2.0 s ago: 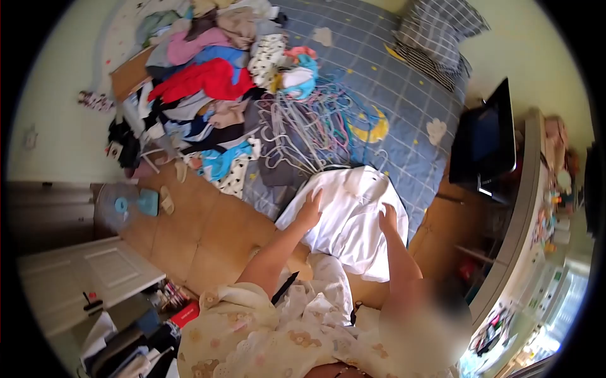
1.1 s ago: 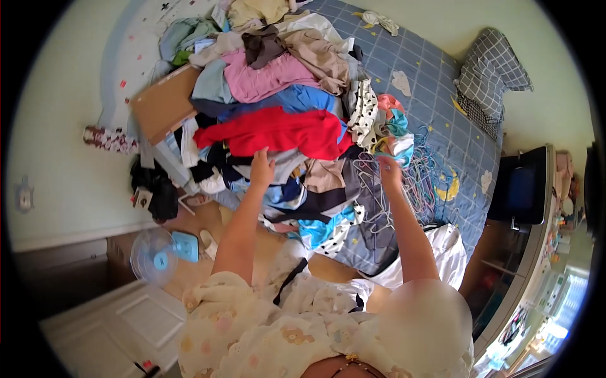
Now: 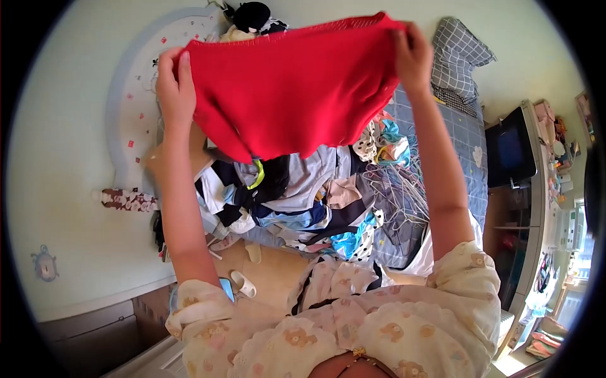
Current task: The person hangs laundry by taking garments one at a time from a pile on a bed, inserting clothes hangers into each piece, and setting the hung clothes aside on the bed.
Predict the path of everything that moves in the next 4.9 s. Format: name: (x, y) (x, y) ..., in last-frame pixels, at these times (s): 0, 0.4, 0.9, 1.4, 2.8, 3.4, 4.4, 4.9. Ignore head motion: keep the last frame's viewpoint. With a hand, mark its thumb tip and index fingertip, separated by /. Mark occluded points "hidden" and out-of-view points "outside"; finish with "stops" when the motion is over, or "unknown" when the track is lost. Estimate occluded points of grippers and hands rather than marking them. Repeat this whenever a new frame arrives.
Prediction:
red sweater: (289, 90) (342, 119) (343, 215) (346, 219) (352, 225) (346, 202) (432, 199) (413, 194)
white clothes hanger: hidden hidden hidden hidden (435, 223) (516, 186) (493, 180) (532, 175)
left hand: (184, 55)/(183, 52) (219, 78)/(208, 63) (299, 227)/(300, 222) (307, 227)/(302, 220) (332, 231)/(326, 232) (343, 165)/(324, 168) (508, 173)/(512, 163) (532, 116)/(522, 91)
right hand: (394, 28)/(393, 25) (471, 67)/(465, 62) (394, 207)/(393, 204) (409, 220)/(407, 221) (454, 238)/(455, 229) (513, 190)/(505, 192) (500, 214)/(472, 209) (539, 183)/(544, 188)

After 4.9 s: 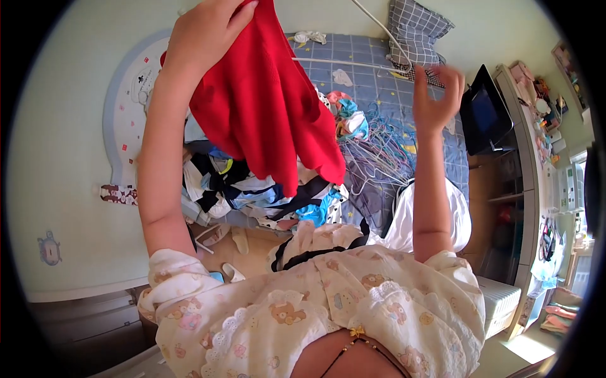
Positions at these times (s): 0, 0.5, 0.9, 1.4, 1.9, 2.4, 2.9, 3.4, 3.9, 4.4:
red sweater: (265, 109) (232, 115) (211, 128) (229, 145) (249, 142) (270, 141) (331, 136) (346, 162) (353, 258) (423, 290)
white clothes hanger: (355, 43) (297, 35) (247, 55) (217, 76) (222, 100) (252, 57) (306, 44) (331, 72) (355, 152) (414, 246)
left hand: (254, 4)/outside (184, 33)/(181, 26) (140, 79)/(135, 70) (133, 119)/(132, 116) (164, 125)/(157, 124) (183, 92)/(176, 99) (231, 100)/(221, 101) (264, 122)/(251, 124) (283, 241)/(263, 242) (402, 333)/(402, 321)
right hand: (421, 66)/(430, 67) (299, 129)/(298, 111) (296, 125)/(305, 117) (323, 96)/(336, 92) (349, 89)/(359, 83) (335, 56)/(334, 52) (393, 52)/(390, 47) (412, 88)/(411, 79) (438, 176)/(439, 165) (395, 330)/(395, 316)

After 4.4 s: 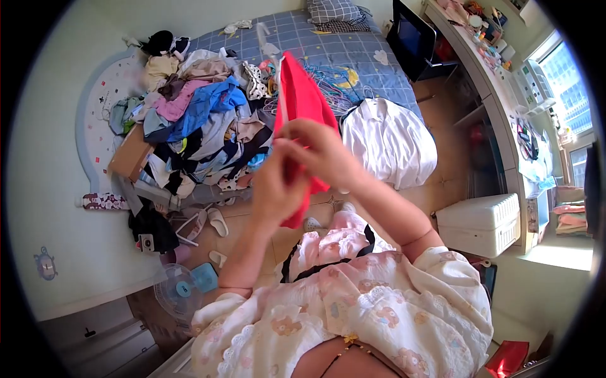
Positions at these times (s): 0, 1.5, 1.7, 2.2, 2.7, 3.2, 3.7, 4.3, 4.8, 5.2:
red sweater: (303, 106) (447, 200) (428, 179) (387, 125) (373, 130) stops
blue collared shirt: (206, 106) (206, 106) (206, 106) (206, 106) (206, 106) (206, 106) (202, 108) (183, 100) (182, 98) (191, 87)
white clothes hanger: (277, 76) (449, 169) (430, 138) (377, 95) (370, 100) stops
left hand: (308, 163)/(300, 149) (409, 197)/(404, 196) (396, 164)/(389, 164) (357, 105)/(354, 105) (361, 120)/(358, 105) (290, 181)/(277, 167) (210, 167)/(201, 155) (171, 123)/(163, 115) (184, 99)/(176, 99) (170, 93)/(169, 92)
right hand: (281, 145)/(281, 136) (481, 175)/(485, 173) (464, 144)/(468, 144) (404, 98)/(407, 99) (398, 112)/(399, 106) (376, 107)/(375, 104) (235, 84)/(247, 86) (205, 105)/(202, 101) (199, 100)/(191, 100) (213, 61)/(212, 53)

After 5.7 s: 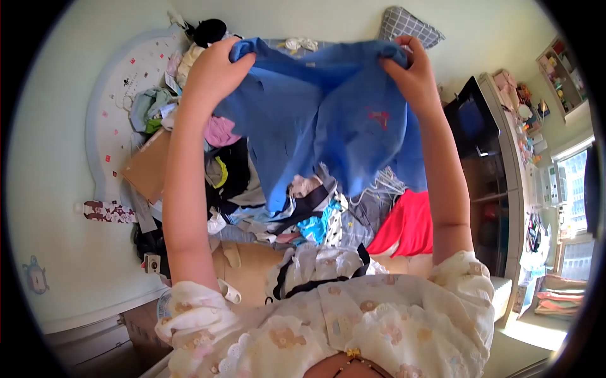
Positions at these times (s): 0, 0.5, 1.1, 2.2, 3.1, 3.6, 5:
blue collared shirt: (317, 113) (317, 98) (345, 125) (287, 190) (288, 200) (290, 200) (291, 156)
white clothes hanger: hidden hidden hidden hidden (366, 174) (384, 176) (418, 123)
left hand: (250, 54)/(245, 47) (278, 24)/(265, 14) (236, 80)/(221, 70) (262, 182)/(256, 178) (266, 182)/(265, 182) (262, 189)/(261, 186) (263, 87)/(260, 86)
right hand: (379, 58)/(388, 47) (406, 55)/(407, 49) (428, 85)/(425, 70) (386, 196)/(386, 183) (379, 172)/(375, 180) (403, 166)/(393, 177) (448, 137)/(417, 149)

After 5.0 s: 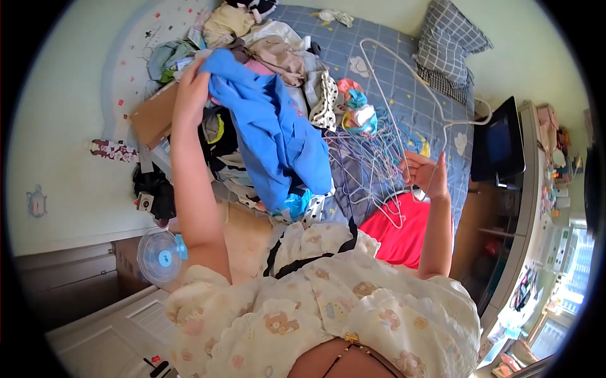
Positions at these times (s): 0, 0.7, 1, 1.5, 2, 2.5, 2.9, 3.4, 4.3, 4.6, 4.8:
blue collared shirt: (270, 128) (287, 110) (323, 134) (311, 115) (275, 130) (305, 124) (326, 111) (335, 132) (354, 297) (373, 341) (389, 343)
white clothes hanger: (412, 123) (325, 93) (353, 85) (365, 72) (299, 52) (298, 26) (303, 19) (352, 28) (424, 234) (454, 304) (457, 321)
left hand: (208, 61)/(214, 58) (269, 22)/(254, 14) (316, 79)/(326, 29) (251, 19)/(231, 15) (186, 54)/(166, 63) (216, 59)/(202, 68) (218, 45)/(203, 57) (217, 68)/(206, 74) (252, 282)/(249, 272) (312, 333)/(310, 331) (354, 344)/(354, 343)
right hand: (446, 151)/(402, 153) (369, 143)/(334, 144) (385, 120)/(342, 126) (457, 107)/(432, 101) (397, 112)/(398, 110) (420, 85)/(411, 55) (445, 69)/(444, 45) (456, 97)/(459, 76) (472, 298)/(475, 294) (468, 349)/(474, 347) (465, 359)/(469, 358)

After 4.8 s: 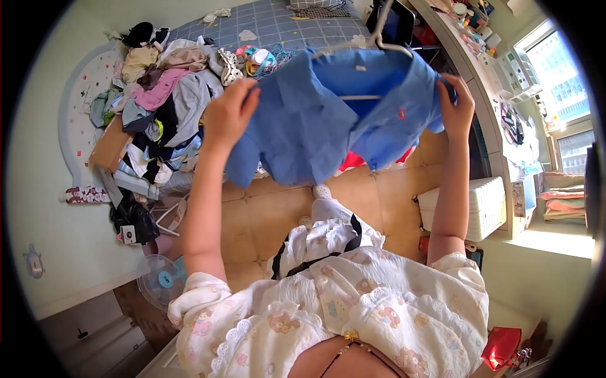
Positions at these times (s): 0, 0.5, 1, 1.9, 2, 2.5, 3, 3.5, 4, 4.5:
blue collared shirt: (331, 115) (379, 137) (361, 114) (355, 117) stops
gray sweatshirt: (192, 102) (192, 102) (192, 102) (192, 102) (192, 102) (192, 102) (192, 102) (192, 102) (171, 81) (151, 64)
white clothes hanger: (369, 49) (395, 98) (356, 83) (350, 90) (350, 90) (350, 90) hidden hidden hidden hidden
white clothes hanger: (226, 11) (226, 11) (226, 11) (315, 48) (312, 48) (288, 66) (251, 93) (264, 96) (219, 69) hidden
left hand: (258, 91)/(254, 85) (343, 109)/(340, 105) (331, 91)/(327, 90) (298, 74)/(279, 65) (293, 70)/(275, 63) (280, 87)/(262, 94) (268, 90)/(273, 100) (184, 133)/(180, 129) (171, 103)/(169, 105) (160, 90)/(157, 83)
right hand: (439, 83)/(441, 77) (437, 108)/(438, 105) (387, 83)/(389, 83) (376, 87)/(375, 79) (375, 85)/(373, 77) (343, 94)/(341, 93) (291, 113)/(288, 114) (281, 91)/(282, 98) (185, 98)/(185, 107) (162, 65)/(164, 66)

